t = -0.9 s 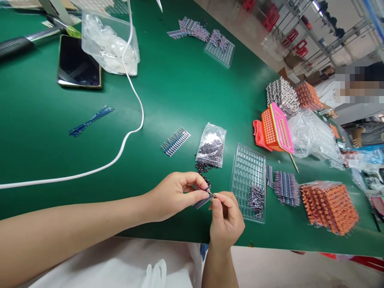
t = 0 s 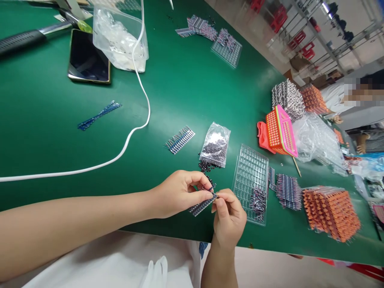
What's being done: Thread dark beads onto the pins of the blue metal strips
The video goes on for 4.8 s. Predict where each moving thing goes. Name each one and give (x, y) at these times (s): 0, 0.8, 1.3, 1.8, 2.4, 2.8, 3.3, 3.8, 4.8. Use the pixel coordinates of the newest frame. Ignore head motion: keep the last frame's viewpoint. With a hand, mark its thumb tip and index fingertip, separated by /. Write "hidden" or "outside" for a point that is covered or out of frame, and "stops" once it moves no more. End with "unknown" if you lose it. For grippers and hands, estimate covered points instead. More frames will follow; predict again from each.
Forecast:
blue metal pin strip: (202, 205) (199, 207) (199, 209) (198, 209) (199, 208) (197, 211) (195, 211) (194, 212) (200, 207)
left hand: (213, 196)/(209, 194) (212, 196)/(209, 194) (212, 198)/(208, 197) (213, 198)/(209, 197) (212, 199)/(207, 201) (210, 203)/(205, 205) (207, 202)/(202, 207) (206, 202)/(200, 207) (206, 204)/(200, 211)
right hand: (217, 199)/(217, 197) (219, 197)/(215, 197) (218, 199)/(216, 199) (219, 199)/(215, 201) (215, 201)/(214, 201) (211, 205)/(211, 204) (209, 206)/(210, 203) (208, 207)/(209, 203) (207, 208)/(207, 206)

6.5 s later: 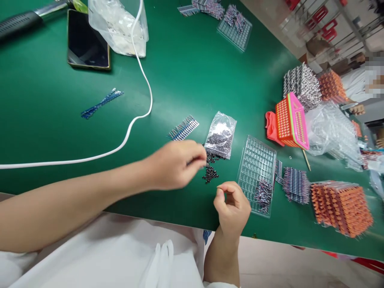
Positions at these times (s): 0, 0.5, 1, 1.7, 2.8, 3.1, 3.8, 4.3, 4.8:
blue metal pin strip: (193, 161) (209, 186) (210, 186) (209, 187) (207, 190) (207, 190) (203, 193) (200, 198) (198, 200)
left hand: (204, 162)/(202, 168) (213, 184)/(214, 185) (214, 187)/(211, 189) (215, 187)/(212, 188) (217, 184)/(212, 187) (217, 185)/(212, 187) (215, 186)/(211, 188) (216, 189)/(212, 189) (213, 192)/(208, 195)
right hand: (219, 190)/(216, 192) (221, 189)/(222, 182) (221, 186)/(222, 181) (220, 185)/(220, 181) (221, 190)/(219, 189) (220, 190)/(220, 189) (218, 190)/(217, 191) (219, 192)/(218, 192) (213, 198)/(213, 196)

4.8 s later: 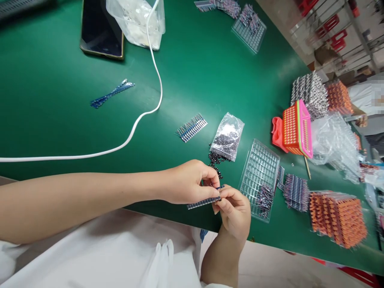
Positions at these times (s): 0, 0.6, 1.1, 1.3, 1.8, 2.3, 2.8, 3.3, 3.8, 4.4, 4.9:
blue metal pin strip: (204, 201) (203, 202) (203, 199) (201, 200) (200, 204) (201, 204) (200, 204) (200, 203) (202, 202) (206, 198) (211, 192)
left hand: (221, 194)/(214, 197) (218, 196)/(211, 199) (218, 190)/(214, 192) (219, 190)/(213, 191) (218, 197)/(213, 197) (217, 199)/(211, 201) (216, 199)/(210, 202) (215, 198)/(209, 202) (215, 198)/(209, 201) (224, 189)/(216, 190) (221, 191)/(220, 188)
right hand: (219, 200)/(219, 198) (218, 201)/(217, 199) (222, 194)/(219, 193) (220, 196)/(219, 194) (218, 200)/(218, 197) (217, 201)/(217, 197) (217, 201)/(216, 197) (216, 200)/(216, 197) (216, 199)/(216, 197) (228, 192)/(224, 189) (225, 188)/(223, 189)

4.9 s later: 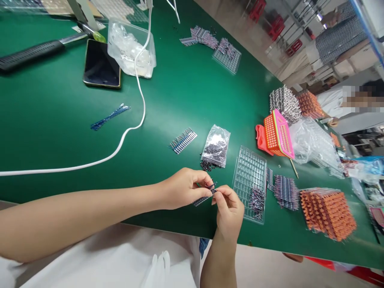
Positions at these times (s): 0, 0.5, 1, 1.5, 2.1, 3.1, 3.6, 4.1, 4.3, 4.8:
blue metal pin strip: (203, 197) (205, 194) (204, 194) (203, 189) (200, 179) (200, 183) (207, 193) (210, 195) stops
left hand: (211, 194)/(211, 192) (211, 190)/(209, 195) (214, 188)/(207, 192) (215, 183)/(209, 183) (211, 171)/(207, 172) (210, 175)/(207, 176) (213, 195)/(214, 198) stops
right hand: (216, 192)/(215, 193) (217, 194)/(215, 195) (238, 200)/(234, 200) (265, 199)/(263, 199) (214, 195)/(208, 190) (208, 190)/(205, 190) (220, 194)/(219, 195) (221, 195)/(222, 192) stops

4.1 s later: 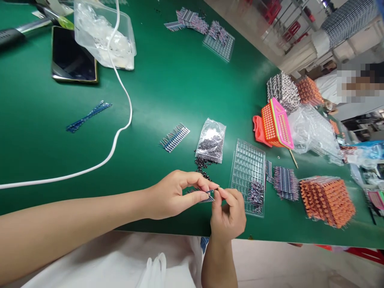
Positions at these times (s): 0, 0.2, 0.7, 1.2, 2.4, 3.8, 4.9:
left hand: (208, 195)/(207, 198) (207, 196)/(208, 199) (209, 195)/(208, 196) (209, 194)/(208, 195) (208, 194)/(207, 196) (207, 194)/(207, 197) (211, 189)/(207, 190)

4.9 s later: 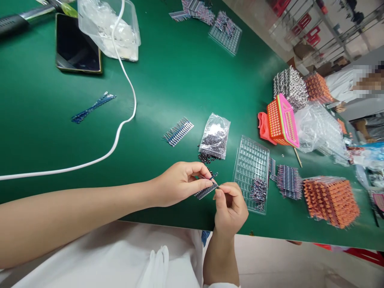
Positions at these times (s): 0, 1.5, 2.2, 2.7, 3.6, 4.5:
blue metal pin strip: (206, 190) (203, 196) stops
left hand: (215, 184)/(211, 185) (212, 189)/(210, 191) (211, 190)/(210, 192) (211, 189)/(210, 192) (209, 191)/(204, 198) (210, 192)/(204, 199)
right hand: (219, 190)/(218, 192) (217, 193)/(216, 193) (218, 193)/(215, 193) (216, 195)/(215, 194) (211, 196)/(211, 193) (209, 196)/(210, 194)

